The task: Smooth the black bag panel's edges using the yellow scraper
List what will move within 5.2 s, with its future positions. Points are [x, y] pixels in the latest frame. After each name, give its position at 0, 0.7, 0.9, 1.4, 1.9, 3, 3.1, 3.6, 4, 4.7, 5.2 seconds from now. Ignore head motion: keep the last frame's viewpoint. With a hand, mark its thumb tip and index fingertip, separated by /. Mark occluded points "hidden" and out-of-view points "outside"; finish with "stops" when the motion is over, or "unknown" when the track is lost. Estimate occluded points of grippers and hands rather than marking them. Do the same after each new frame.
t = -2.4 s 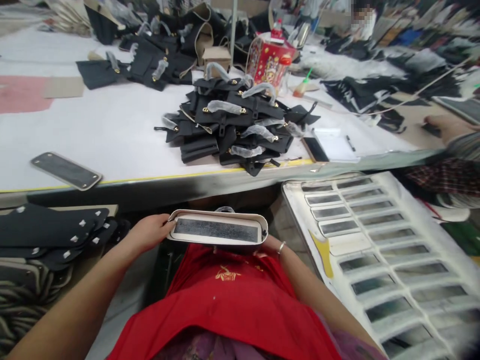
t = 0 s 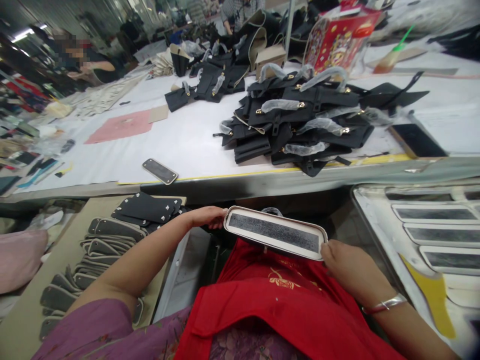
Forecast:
left hand: [230, 211]/[225, 225] [235, 211]/[223, 218] [236, 215]/[224, 223] [234, 216]/[222, 225] [234, 215]/[222, 224] [236, 216]/[225, 224] [233, 215]/[224, 221] [235, 211]/[225, 219] [239, 212]/[230, 212] [290, 222]/[296, 222] [289, 222]/[291, 226]
right hand: [325, 251]/[328, 260] [322, 248]/[325, 258] [322, 242]/[329, 258] [324, 241]/[332, 257] [323, 241]/[329, 255] [315, 237]/[328, 245] [314, 238]/[327, 248] [310, 232]/[323, 242] [315, 239]/[326, 235] [312, 226]/[308, 226] [312, 230]/[308, 229]

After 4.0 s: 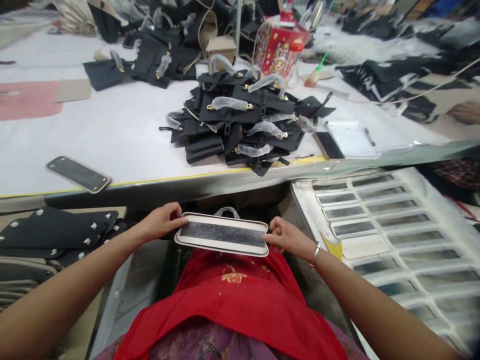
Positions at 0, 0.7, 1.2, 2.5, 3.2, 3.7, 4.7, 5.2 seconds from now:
black handbag with grey base panel: [223, 234] [227, 237] [226, 237] [221, 235] [212, 234] [219, 235] stops
left hand: [188, 220]/[179, 221] [239, 224]/[245, 223] [239, 224]/[241, 226] [214, 225]/[222, 229] [182, 225]/[196, 222] [184, 227]/[195, 221] [226, 251]/[221, 253] [224, 246]/[222, 246]
right hand: [260, 236]/[270, 230] [258, 226]/[255, 225] [258, 229]/[255, 227] [231, 224]/[239, 221] [199, 221]/[206, 217] [223, 223]/[232, 219] [250, 255]/[251, 258] [251, 249]/[258, 269]

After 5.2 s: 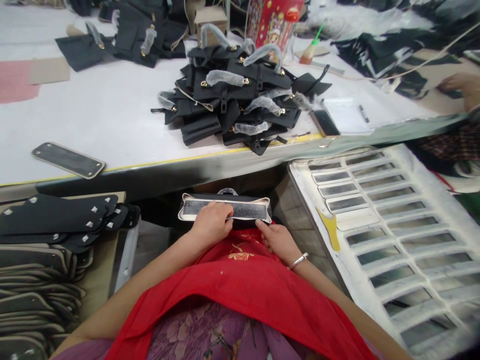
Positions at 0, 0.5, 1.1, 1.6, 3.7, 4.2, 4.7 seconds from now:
black handbag with grey base panel: [225, 209] [225, 208] [227, 205] [225, 206] hidden [231, 211] [234, 214]
yellow scraper: [330, 227] [330, 227] [330, 227] [330, 227] [349, 229] [342, 231] [337, 217]
left hand: [231, 219]/[229, 219] [231, 215]/[229, 216] [218, 218]/[219, 211] [217, 214]/[214, 217] unknown
right hand: [257, 220]/[264, 238] [248, 219]/[243, 229] [234, 214]/[228, 225] [224, 217]/[218, 227] [342, 232]/[347, 236] [334, 230]/[343, 234] [332, 224]/[331, 218]

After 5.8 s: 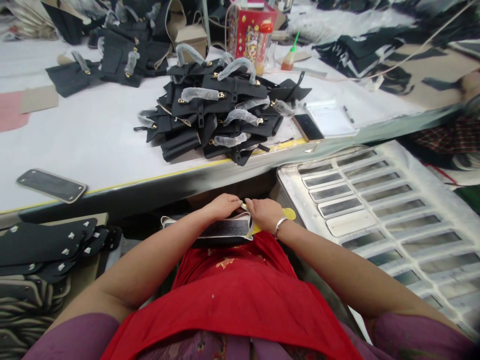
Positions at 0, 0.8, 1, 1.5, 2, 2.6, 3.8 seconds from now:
yellow scraper: [273, 219] [270, 215] [267, 213] [259, 208] [254, 207] [244, 207] [271, 245]
left hand: [243, 203]/[240, 212] [241, 211]/[236, 218] [238, 213]/[233, 220] [231, 215]/[219, 220] [225, 215]/[214, 219] [213, 217]/[209, 223] [244, 244]/[242, 209]
right hand: [245, 201]/[251, 212] [241, 205]/[249, 212] [238, 206]/[247, 213] [230, 208]/[242, 212] [226, 208]/[238, 213] [216, 210]/[227, 213] [255, 222]/[258, 228]

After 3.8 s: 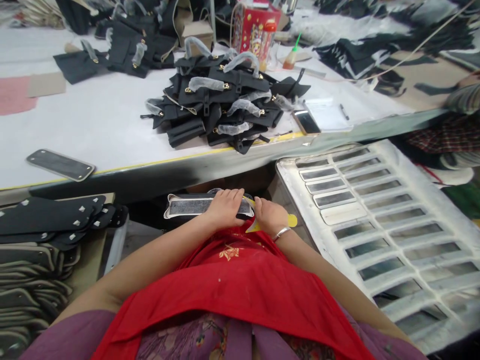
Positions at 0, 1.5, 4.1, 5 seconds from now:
yellow scraper: [270, 221] [267, 202] [256, 176] [243, 188]
left hand: [245, 219]/[244, 189] [246, 212]/[242, 181] [241, 223]/[242, 197] [219, 211]/[216, 187]
right hand: [256, 200]/[258, 208] [244, 185]/[249, 191] [247, 151]/[242, 174] [236, 158]/[231, 181]

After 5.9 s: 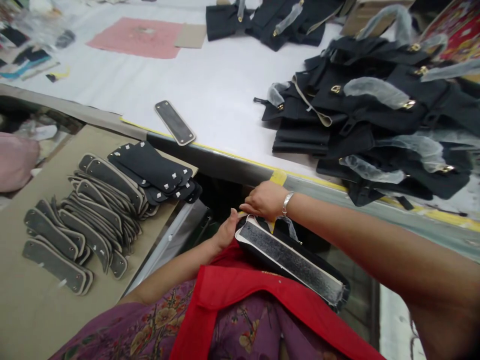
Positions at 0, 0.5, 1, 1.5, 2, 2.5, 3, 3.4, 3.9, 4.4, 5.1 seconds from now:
black handbag with grey base panel: [289, 260] [291, 261] [292, 263] [295, 261] [294, 258] [285, 260] [283, 255] [288, 265] [293, 260] [302, 258] [296, 256]
yellow scraper: [275, 195] [275, 199] [279, 213] [278, 206] [286, 225] [304, 244] [278, 303] [233, 268] [228, 253] [237, 253] [234, 253]
right hand: [240, 207]/[253, 207] [242, 210]/[254, 211] [245, 209]/[255, 216] [246, 214]/[257, 215] [250, 215]/[263, 222] [268, 222]/[280, 233] [270, 290]/[268, 279] [238, 257]/[233, 257] [233, 247]/[229, 245] [241, 247]/[232, 252] [241, 243]/[235, 244]

